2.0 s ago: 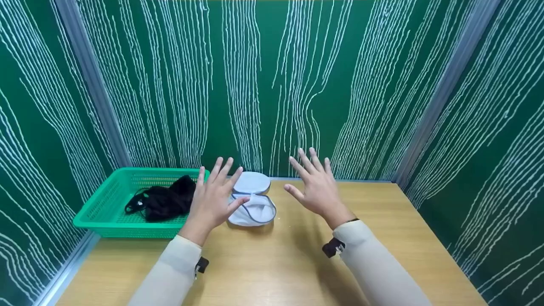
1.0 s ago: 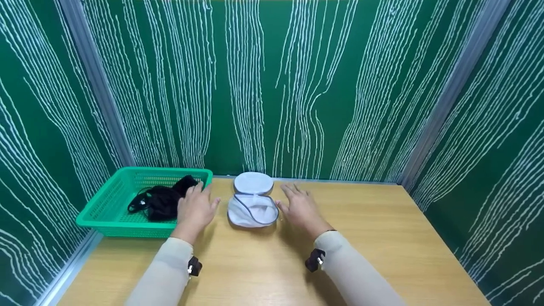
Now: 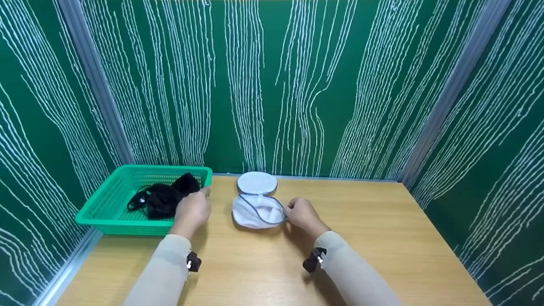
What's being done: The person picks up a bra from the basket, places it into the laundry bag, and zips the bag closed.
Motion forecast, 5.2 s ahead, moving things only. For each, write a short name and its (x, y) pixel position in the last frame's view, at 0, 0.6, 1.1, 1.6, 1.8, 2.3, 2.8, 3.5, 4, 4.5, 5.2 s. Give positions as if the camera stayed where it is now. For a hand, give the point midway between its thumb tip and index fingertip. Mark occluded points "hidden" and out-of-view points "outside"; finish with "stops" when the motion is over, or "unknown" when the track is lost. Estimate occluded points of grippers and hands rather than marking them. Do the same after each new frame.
white mesh laundry bag: (258, 206) (273, 212) (279, 214) (282, 215) (281, 215) (280, 215) stops
black bra: (164, 198) (164, 198) (164, 198) (164, 198) (164, 198) (164, 198) (164, 198) (165, 194) (168, 193) (175, 196) (179, 198)
left hand: (220, 188) (220, 189) (219, 189) (219, 188) (220, 189) (220, 189) (218, 187) (195, 191) (199, 199) (193, 213) unknown
right hand: (297, 211) (316, 212) (324, 218) (323, 221) (317, 218) (316, 215) (315, 214) (311, 216) stops

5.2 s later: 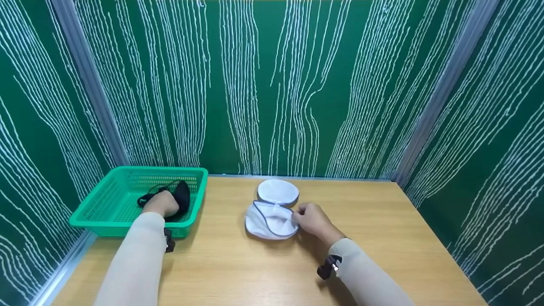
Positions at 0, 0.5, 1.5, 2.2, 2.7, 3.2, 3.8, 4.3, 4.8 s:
black bra: (175, 199) (178, 201) (218, 164) (268, 179) (267, 216) (275, 213) (275, 216) (272, 216) (266, 224)
right hand: (305, 216) (305, 217) (302, 215) (300, 215) (299, 214) (297, 211) (299, 201) stops

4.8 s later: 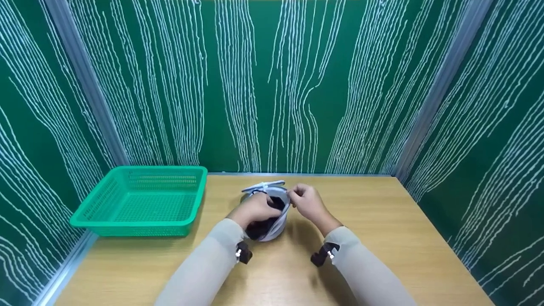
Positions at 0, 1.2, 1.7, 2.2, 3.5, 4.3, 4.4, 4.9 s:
black bra: (266, 221) (260, 219) (262, 213) (264, 208) (273, 210) stops
left hand: (287, 211) (264, 210) (266, 198) (257, 198) stops
right hand: (300, 194) (271, 217) unknown

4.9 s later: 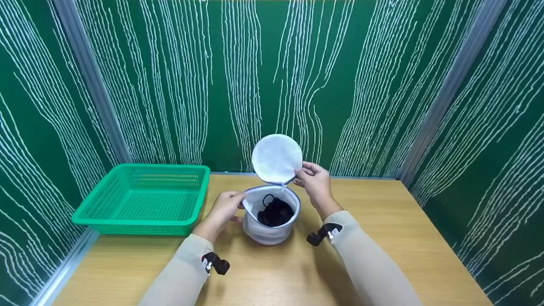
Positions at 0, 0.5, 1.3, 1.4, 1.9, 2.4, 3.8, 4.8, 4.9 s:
left hand: (258, 196) (257, 195) (256, 193) (256, 193) (257, 194) (268, 177) (273, 184) (263, 185) (262, 185)
right hand: (308, 166) (305, 176) (305, 198) (306, 199) (303, 193) (298, 193) (285, 188) (290, 188) (292, 188)

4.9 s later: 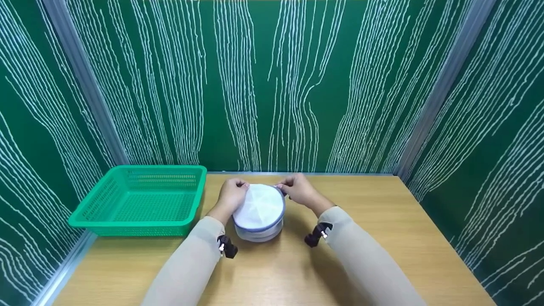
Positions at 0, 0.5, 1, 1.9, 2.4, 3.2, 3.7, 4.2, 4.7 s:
left hand: (258, 184) (257, 182) (272, 179) (270, 185) (268, 185) (259, 186) (257, 186) (265, 179) (278, 184)

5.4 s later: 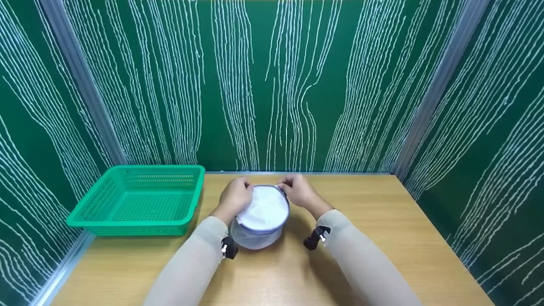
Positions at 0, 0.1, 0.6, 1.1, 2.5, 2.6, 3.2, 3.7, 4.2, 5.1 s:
left hand: (263, 186) (260, 186) (252, 188) (257, 188) (269, 183) (266, 184) (265, 183) (275, 184) (265, 186) (265, 184)

